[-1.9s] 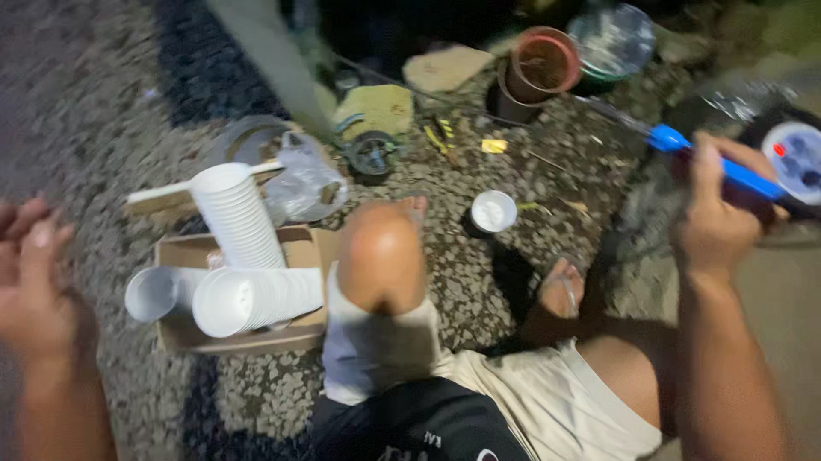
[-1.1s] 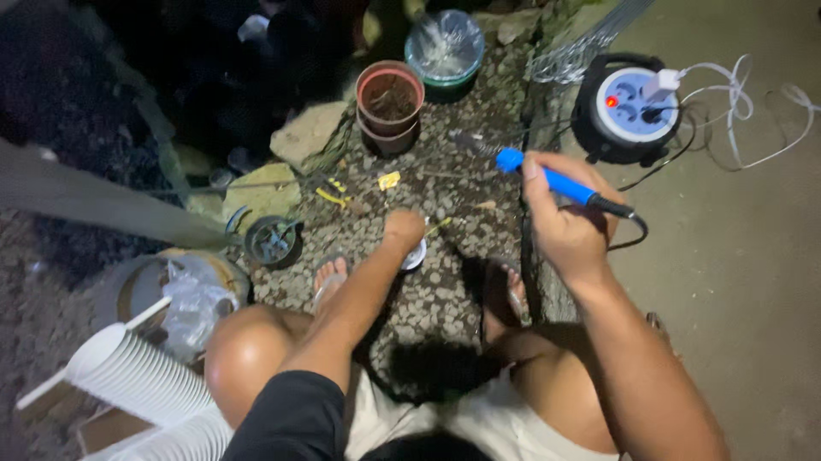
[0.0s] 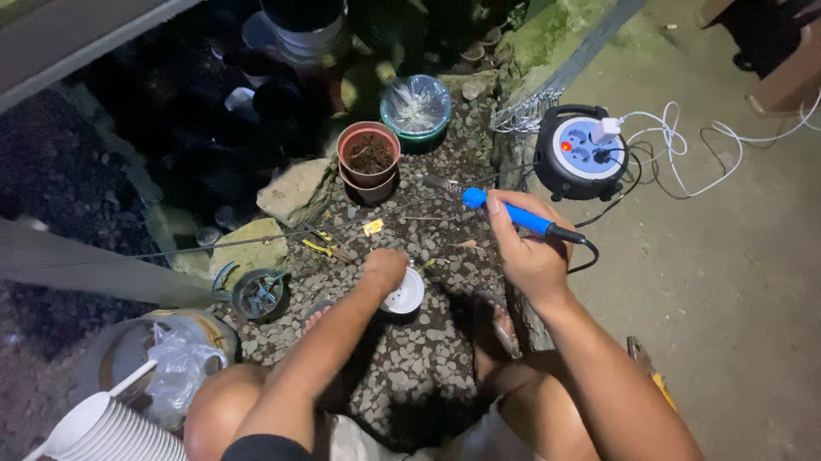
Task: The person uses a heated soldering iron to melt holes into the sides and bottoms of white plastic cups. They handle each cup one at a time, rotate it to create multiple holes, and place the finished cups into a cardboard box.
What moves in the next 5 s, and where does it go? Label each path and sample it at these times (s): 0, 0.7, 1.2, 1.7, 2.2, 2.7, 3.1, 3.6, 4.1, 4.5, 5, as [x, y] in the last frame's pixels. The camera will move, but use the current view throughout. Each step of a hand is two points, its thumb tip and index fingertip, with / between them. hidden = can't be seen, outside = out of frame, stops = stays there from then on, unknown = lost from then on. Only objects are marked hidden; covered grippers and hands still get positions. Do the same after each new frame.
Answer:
blue soldering iron: [493, 205] [500, 184] [499, 183] [539, 188] [536, 207] [548, 241] [551, 279] [530, 292] [518, 289] [511, 288] [510, 285]
white plastic cup: [404, 291] [469, 278] [455, 275] [381, 183] [375, 191] [366, 192] [366, 200] stops
left hand: [397, 268]/[398, 267] [446, 305]/[452, 265] [455, 323]/[434, 244] [393, 207]/[368, 162] [384, 217]/[357, 163] [375, 219]/[349, 170] [374, 224]/[351, 177] [376, 232]/[356, 181] stops
right hand: [495, 204]/[495, 198] [511, 185]/[510, 183] [508, 188]/[509, 184] [561, 195]/[566, 192] [570, 219]/[570, 216] [592, 252]/[592, 253] [583, 308]/[583, 302] [568, 313]/[565, 304] [561, 313]/[561, 298] [559, 314]/[563, 296] [554, 314]/[561, 300]

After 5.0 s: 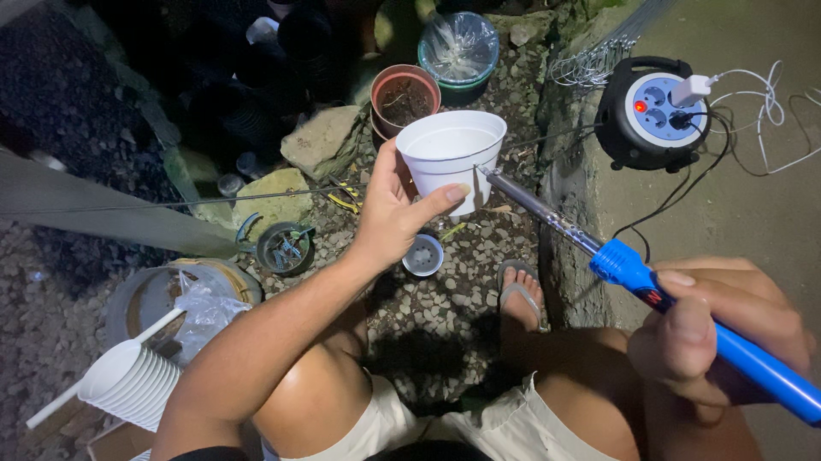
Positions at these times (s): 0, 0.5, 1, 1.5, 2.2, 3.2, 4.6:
blue soldering iron: [627, 268] [625, 265] [622, 261] [653, 265] [676, 214] [620, 224] [588, 281]
white plastic cup: [452, 161] [451, 162] [451, 161] [446, 158] [441, 159] [470, 185] [450, 163]
left hand: [457, 192]/[428, 133] [457, 192]/[428, 133] [458, 192]/[428, 131] [443, 178]/[436, 135] [437, 179]/[439, 154] [461, 243]/[457, 151] [452, 192]/[424, 140]
right hand: [696, 308]/[694, 289] [688, 305]/[687, 288] [684, 291]/[680, 289] [725, 291]/[715, 280] [748, 242]/[737, 233] [651, 253]/[663, 238] [639, 287]/[639, 293]

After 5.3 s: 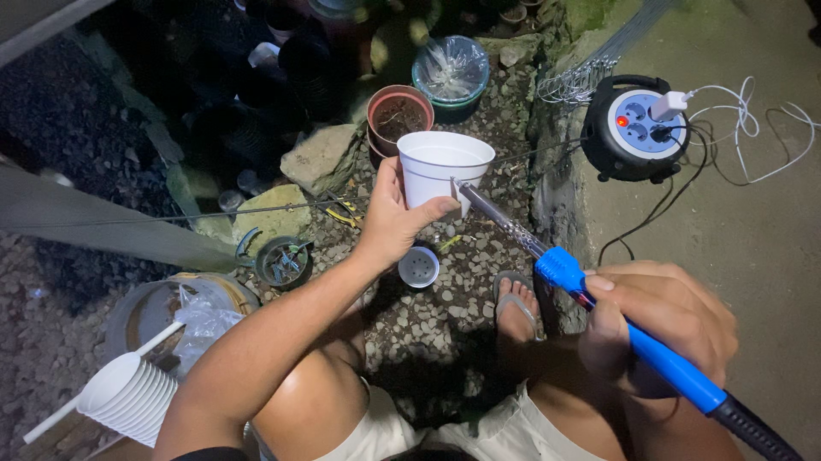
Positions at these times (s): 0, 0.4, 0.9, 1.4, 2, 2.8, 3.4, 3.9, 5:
blue soldering iron: [568, 275] [567, 274] [564, 273] [585, 281] [627, 204] [658, 191] [661, 170] [670, 225] [592, 260]
white plastic cup: [445, 173] [444, 173] [444, 173] [441, 170] [452, 190] [458, 189] [473, 208] [463, 187] [448, 179]
left hand: [450, 201]/[421, 156] [450, 201]/[419, 157] [450, 203]/[420, 157] [447, 196]/[419, 157] [456, 217]/[451, 175] [466, 245]/[444, 163] [464, 269]/[460, 175] [459, 238]/[445, 157] [454, 213]/[429, 163]
right hand: [606, 285]/[613, 284] [600, 286]/[610, 282] [595, 290]/[607, 282] [623, 322]/[635, 299] [673, 227]/[669, 224] [716, 216]/[705, 211] [729, 182]/[709, 175] [747, 244]/[735, 238] [642, 276]/[646, 269]

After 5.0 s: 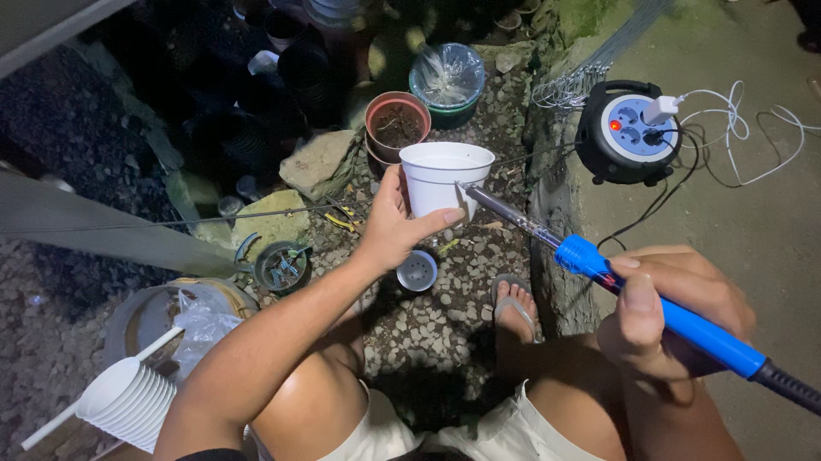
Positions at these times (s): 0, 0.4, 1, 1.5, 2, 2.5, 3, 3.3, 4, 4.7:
blue soldering iron: [590, 261] [588, 262] [582, 259] [579, 258] [597, 266] [611, 192] [559, 171] [495, 183] hidden hidden
white plastic cup: [446, 182] [445, 182] [443, 179] [444, 179] [438, 175] [446, 177] [375, 181] [247, 248] outside outside
left hand: [452, 216]/[427, 166] [454, 216]/[427, 165] [455, 214]/[424, 163] [455, 215]/[425, 164] [447, 204]/[422, 160] [452, 219]/[425, 152] [400, 219]/[361, 148] [306, 270]/[258, 203] outside outside
right hand: [640, 277]/[643, 270] [634, 278]/[640, 274] [621, 274]/[632, 271] [620, 272]/[629, 268] [655, 287]/[657, 281] [645, 211]/[648, 199] [579, 178]/[578, 171] [513, 191]/[517, 185] [355, 262]/[357, 254] [399, 238]/[399, 231]

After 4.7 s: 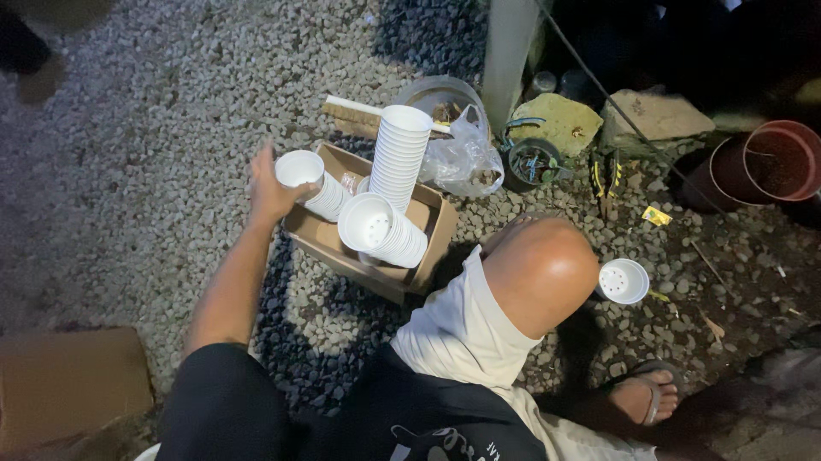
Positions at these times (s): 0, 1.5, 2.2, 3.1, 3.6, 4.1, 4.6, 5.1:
white plastic cup: [301, 173] [514, 217] hidden hidden hidden hidden hidden hidden
white plastic cup: [622, 282] [622, 282] [624, 296] outside outside outside outside outside
left hand: [313, 190]/[265, 143] [640, 280]/[634, 278] [627, 278]/[623, 278] [770, 315]/[776, 312] [813, 422]/outside outside outside outside
right hand: [763, 293]/[762, 286] outside outside outside outside outside outside outside

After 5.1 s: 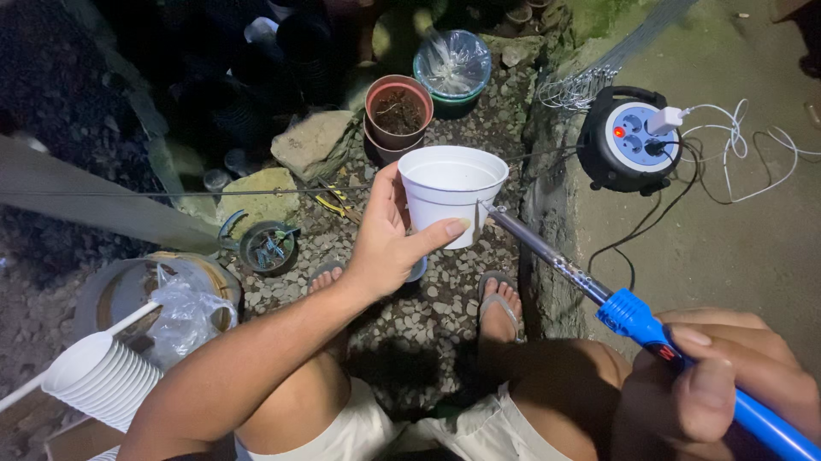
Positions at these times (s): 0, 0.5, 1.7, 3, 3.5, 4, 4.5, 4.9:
blue soldering iron: [635, 320] [631, 317] [627, 315] [668, 286] [668, 260] [675, 261] [689, 271] [603, 285]
white plastic cup: [452, 195] [451, 196] [451, 196] [441, 202] [435, 188] [432, 189] [464, 199] [470, 208]
left hand: [458, 228]/[423, 158] [457, 227]/[424, 160] [456, 225]/[424, 161] [456, 224]/[439, 174] [446, 215]/[444, 175] [450, 222]/[448, 176] [456, 264]/[443, 165] [458, 271]/[453, 177]
right hand: [709, 348]/[687, 339] [701, 351]/[681, 346] [696, 362]/[689, 348] [738, 343]/[705, 334] [747, 305]/[729, 295] [748, 298]/[727, 292] [757, 307]/[742, 298] [662, 331]/[663, 308]

